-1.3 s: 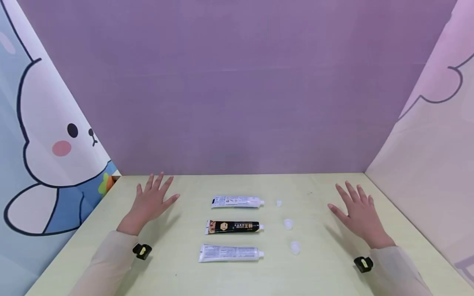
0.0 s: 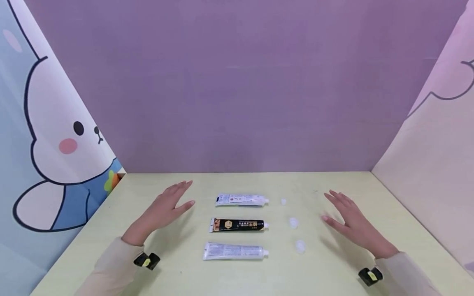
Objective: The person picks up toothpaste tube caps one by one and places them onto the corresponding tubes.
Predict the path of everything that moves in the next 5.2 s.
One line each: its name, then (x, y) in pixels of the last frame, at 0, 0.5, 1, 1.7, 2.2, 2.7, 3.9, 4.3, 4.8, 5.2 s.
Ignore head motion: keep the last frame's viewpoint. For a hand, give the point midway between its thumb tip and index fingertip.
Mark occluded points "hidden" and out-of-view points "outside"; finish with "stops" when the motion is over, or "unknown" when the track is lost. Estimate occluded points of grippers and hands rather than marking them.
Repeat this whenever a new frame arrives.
right hand: (324, 206) (317, 211) (309, 219) (299, 227) (295, 235) (297, 242) (297, 249) stops

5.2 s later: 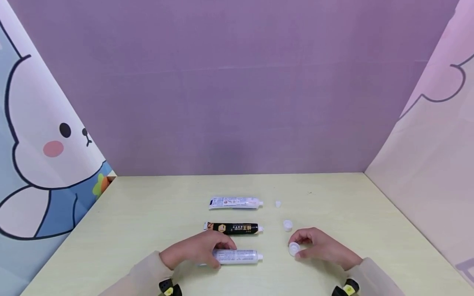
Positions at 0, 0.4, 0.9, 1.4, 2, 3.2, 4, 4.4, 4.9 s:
white toothpaste tube with gray print: (230, 257) (230, 258) (231, 256) (229, 249) (229, 240) (246, 226) (245, 223) (243, 218) (243, 215)
large white toothpaste cap: (294, 248) (294, 249) (294, 246) (295, 245) (291, 237) (282, 221) (280, 217) (277, 215) (276, 213)
left hand: (225, 261) (225, 263) (225, 260) (225, 253) (227, 243) (243, 230) (243, 227) (242, 221) (241, 218)
right hand: (292, 252) (293, 252) (293, 250) (293, 248) (289, 239) (275, 223) (276, 219) (274, 216) (272, 215)

